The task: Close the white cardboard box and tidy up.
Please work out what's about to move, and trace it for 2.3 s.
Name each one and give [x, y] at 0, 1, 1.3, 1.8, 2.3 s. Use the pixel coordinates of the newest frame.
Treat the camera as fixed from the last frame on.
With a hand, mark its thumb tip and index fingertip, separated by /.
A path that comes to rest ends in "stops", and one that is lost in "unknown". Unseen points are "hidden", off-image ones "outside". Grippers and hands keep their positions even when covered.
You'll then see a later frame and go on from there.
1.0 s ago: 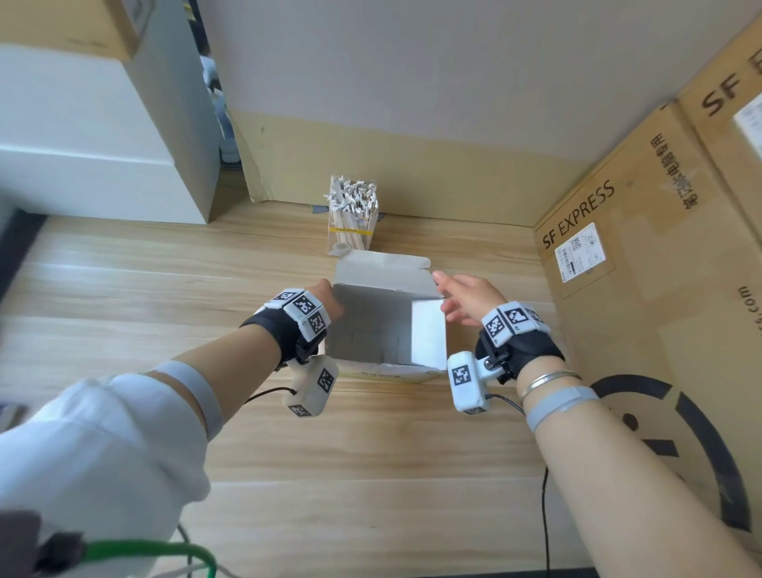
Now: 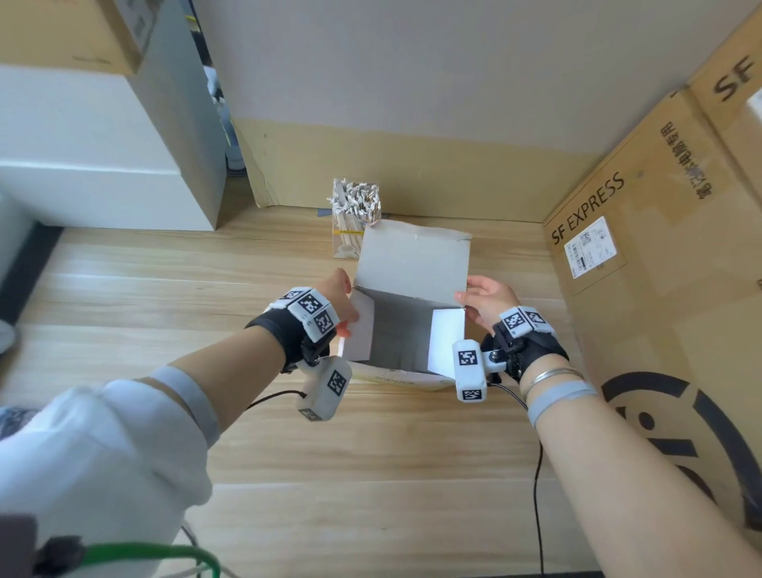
white cardboard box: [405, 324] [405, 342] [407, 342] [406, 342] [438, 292]
left hand: [354, 318]/[350, 295] [379, 313]/[391, 303] [394, 373]/[419, 313] [398, 338]/[391, 292] [419, 279]/[403, 248]
right hand: [455, 300]/[458, 284] [457, 319]/[442, 316] [455, 314]/[444, 317] [429, 332]/[440, 319] [470, 282]/[479, 260]

